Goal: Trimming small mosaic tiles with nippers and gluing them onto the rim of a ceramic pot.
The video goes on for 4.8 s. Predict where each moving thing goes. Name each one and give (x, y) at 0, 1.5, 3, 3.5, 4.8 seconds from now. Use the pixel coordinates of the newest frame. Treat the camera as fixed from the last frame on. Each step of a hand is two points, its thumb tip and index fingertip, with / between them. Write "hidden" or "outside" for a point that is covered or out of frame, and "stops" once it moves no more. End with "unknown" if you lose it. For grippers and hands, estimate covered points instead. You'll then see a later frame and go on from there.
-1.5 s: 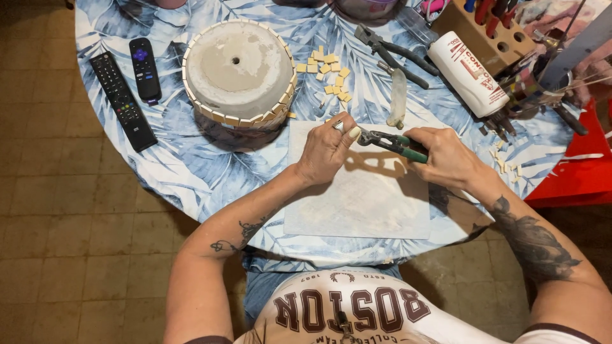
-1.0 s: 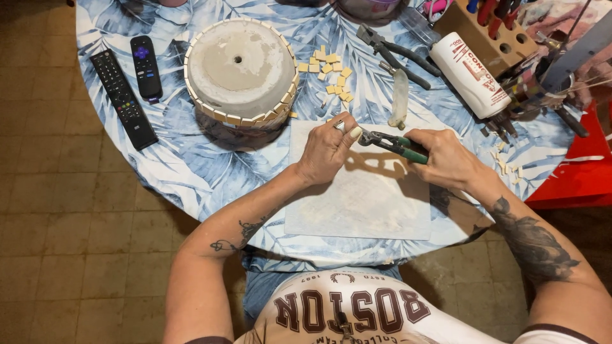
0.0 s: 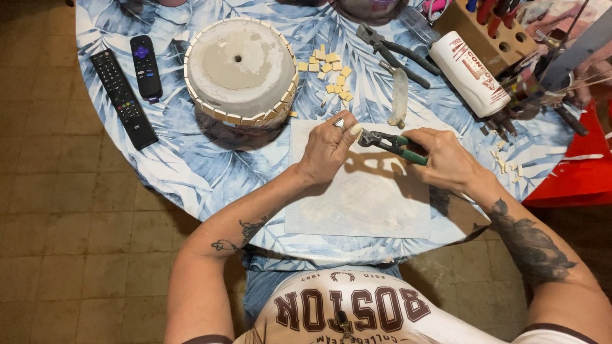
green-handled tile nippers: (392, 143) (391, 145) (478, 157) stops
small yellow mosaic tile: (361, 131) (360, 134) (342, 122) (309, 178) (336, 153)
left hand: (355, 124)/(350, 139) (356, 128)/(351, 143) (338, 124)/(332, 144) (306, 178)/(311, 197) (331, 152)/(334, 163)
right hand: (409, 160)/(400, 138) (406, 162)/(401, 146) (461, 170)/(494, 153) (434, 176)/(434, 158) (425, 170)/(434, 148)

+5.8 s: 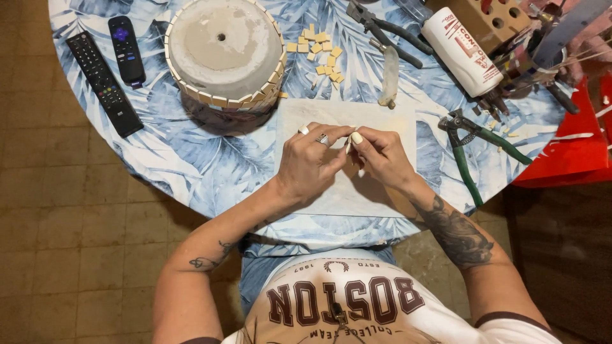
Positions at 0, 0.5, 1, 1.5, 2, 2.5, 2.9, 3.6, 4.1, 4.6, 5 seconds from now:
left hand: (344, 146)/(351, 130) (350, 200)/(352, 176) (347, 206)/(352, 181) (348, 206)/(354, 181) (347, 205)/(351, 181) (345, 204)/(350, 179) (346, 203)/(351, 179) (344, 204)/(349, 180) (344, 205)/(349, 180) (351, 189)/(354, 162) (344, 147)/(357, 123)
right hand: (353, 134)/(353, 157) (367, 157)/(372, 159) (314, 119)/(323, 125) (330, 135)/(337, 139) (370, 170)/(377, 173) (368, 169)/(377, 172) (307, 117)/(315, 120) (316, 125)/(325, 128) (311, 120)/(320, 124) (385, 162)/(391, 168) (356, 127)/(354, 147)

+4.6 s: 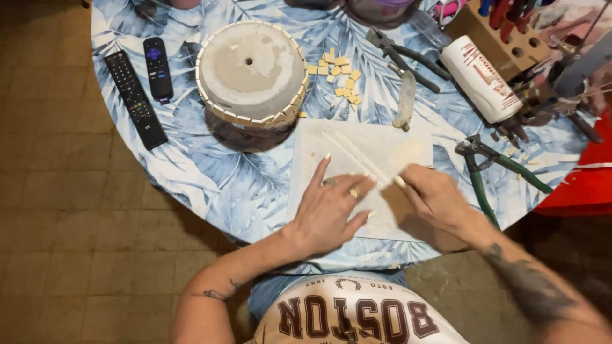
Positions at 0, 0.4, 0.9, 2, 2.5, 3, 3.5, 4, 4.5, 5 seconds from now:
small yellow mosaic tile: hidden (373, 156) (372, 156) hidden (371, 168) (373, 166) (370, 169) hidden hidden hidden
left hand: (369, 212)/(373, 184) (364, 170)/(377, 147) (366, 169)/(377, 146) (350, 217)/(355, 193) (359, 172)/(376, 158) (368, 171)/(370, 164) (368, 174)/(368, 165) (360, 214)/(364, 192) stops
right hand: (404, 185)/(409, 191) (376, 151)/(373, 170) (376, 153)/(375, 173) (404, 199)/(409, 199) (375, 164)/(378, 181) (376, 158)/(371, 172) (372, 165)/(371, 179) (394, 187)/(397, 191) (367, 167)/(375, 173) (328, 136)/(334, 141)

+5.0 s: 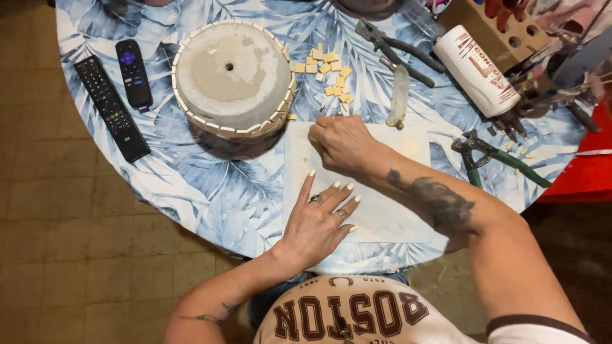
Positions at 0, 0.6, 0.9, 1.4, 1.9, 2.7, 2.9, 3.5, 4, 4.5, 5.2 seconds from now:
left hand: (356, 225)/(358, 200) (356, 225)/(359, 200) (355, 224)/(359, 200) (355, 225)/(358, 201) (356, 225)/(359, 201) (356, 226)/(360, 202) (358, 229)/(361, 205) (369, 206)/(367, 175) (369, 228)/(365, 194) (367, 226)/(361, 195) (369, 208)/(370, 173)
right hand: (319, 141)/(327, 146) (321, 142)/(328, 146) (385, 193)/(392, 198) (339, 158)/(346, 162) (324, 142)/(334, 147) (351, 167)/(358, 168) (411, 217)/(419, 220) (379, 175)/(374, 192) (401, 202)/(407, 203) (320, 142)/(329, 143) (373, 180)/(363, 192)

